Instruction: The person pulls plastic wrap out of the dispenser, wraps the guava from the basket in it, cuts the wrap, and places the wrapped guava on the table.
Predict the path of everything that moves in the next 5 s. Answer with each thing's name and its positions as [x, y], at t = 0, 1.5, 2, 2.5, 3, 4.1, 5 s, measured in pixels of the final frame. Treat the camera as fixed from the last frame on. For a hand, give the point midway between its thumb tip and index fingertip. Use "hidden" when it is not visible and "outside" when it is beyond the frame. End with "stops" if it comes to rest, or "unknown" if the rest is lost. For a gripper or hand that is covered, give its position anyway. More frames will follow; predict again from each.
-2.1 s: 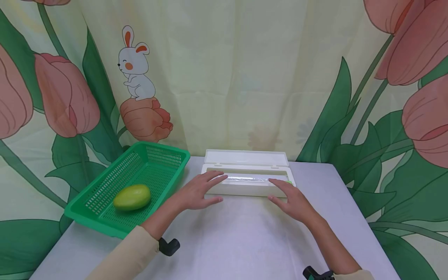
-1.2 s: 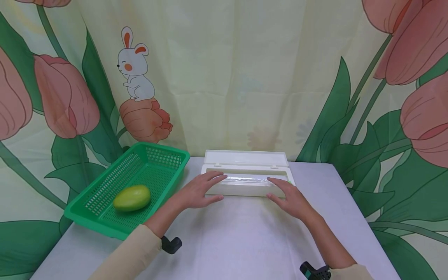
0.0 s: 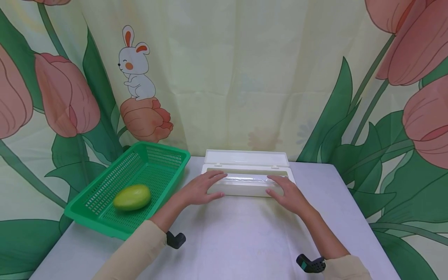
left hand: [228, 185] [225, 182] [226, 179] [227, 178] [221, 172] [217, 171] [215, 173]
right hand: [270, 185] [270, 181] [270, 179] [270, 177] [274, 175] [278, 174] [282, 174]

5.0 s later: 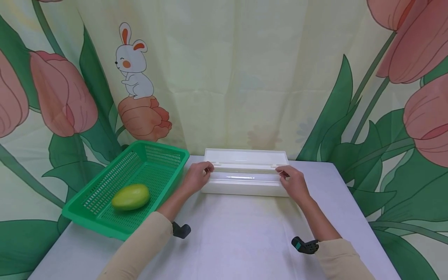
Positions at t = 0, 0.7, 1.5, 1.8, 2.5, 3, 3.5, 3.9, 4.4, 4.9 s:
right hand: [282, 173] [285, 174] [289, 172] [289, 172] [292, 172] [292, 172] [293, 172] stops

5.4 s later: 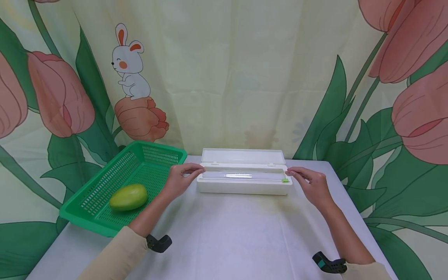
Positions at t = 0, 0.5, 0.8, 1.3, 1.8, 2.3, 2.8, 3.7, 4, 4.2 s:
right hand: [293, 172] [295, 172] [295, 173] [295, 173] [296, 173] [297, 173] [298, 174] [300, 176] stops

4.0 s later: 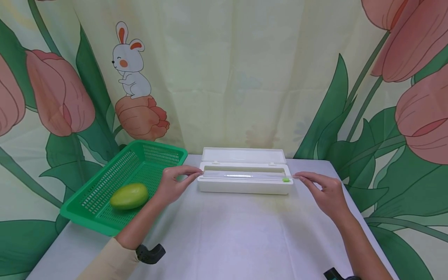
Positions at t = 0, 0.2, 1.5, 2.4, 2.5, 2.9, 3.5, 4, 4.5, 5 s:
left hand: [202, 175] [201, 175] [199, 177] [198, 178] [198, 178] [197, 179] [196, 180] [195, 182] stops
right hand: [303, 177] [303, 178] [306, 182] [310, 185] [310, 185] [311, 185] [314, 189] [315, 191] [318, 194] [321, 195]

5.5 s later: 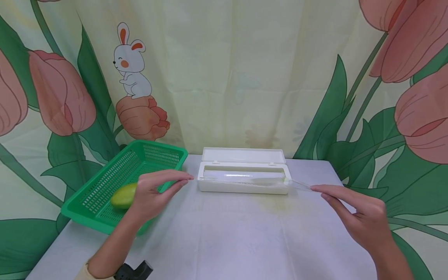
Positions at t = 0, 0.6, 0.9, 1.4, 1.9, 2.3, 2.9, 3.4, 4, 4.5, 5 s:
clear plastic wrap: [249, 181] [249, 181] [249, 182] [248, 184] [249, 184] [249, 185] [249, 186] [248, 188] [247, 191] [247, 193] [246, 195]
left hand: [191, 182] [187, 183] [186, 183] [183, 185] [184, 186] [186, 186] [186, 187] [191, 189] [193, 194] [196, 196] [197, 198]
right hand: [325, 195] [328, 198] [329, 200] [332, 202] [333, 201] [333, 202] [328, 202] [321, 203] [315, 205] [310, 207] [304, 207]

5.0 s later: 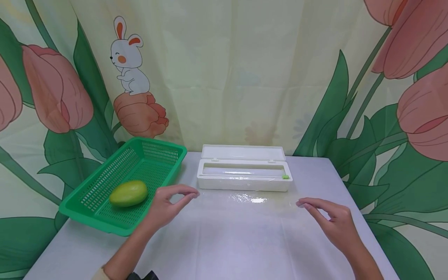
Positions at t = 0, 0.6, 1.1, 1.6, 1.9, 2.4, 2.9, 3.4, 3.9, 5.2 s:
clear plastic wrap: [246, 194] [246, 196] [246, 198] [246, 199] [246, 200] [247, 201] [246, 203] [244, 209] [241, 219] [241, 219]
left hand: [197, 196] [201, 199] [200, 199] [200, 199] [200, 199] [199, 199] [198, 201] [200, 201] [205, 208] [211, 201]
right hand: [305, 206] [301, 207] [301, 208] [303, 213] [304, 216] [308, 213] [307, 216] [305, 227] [303, 216] [274, 212]

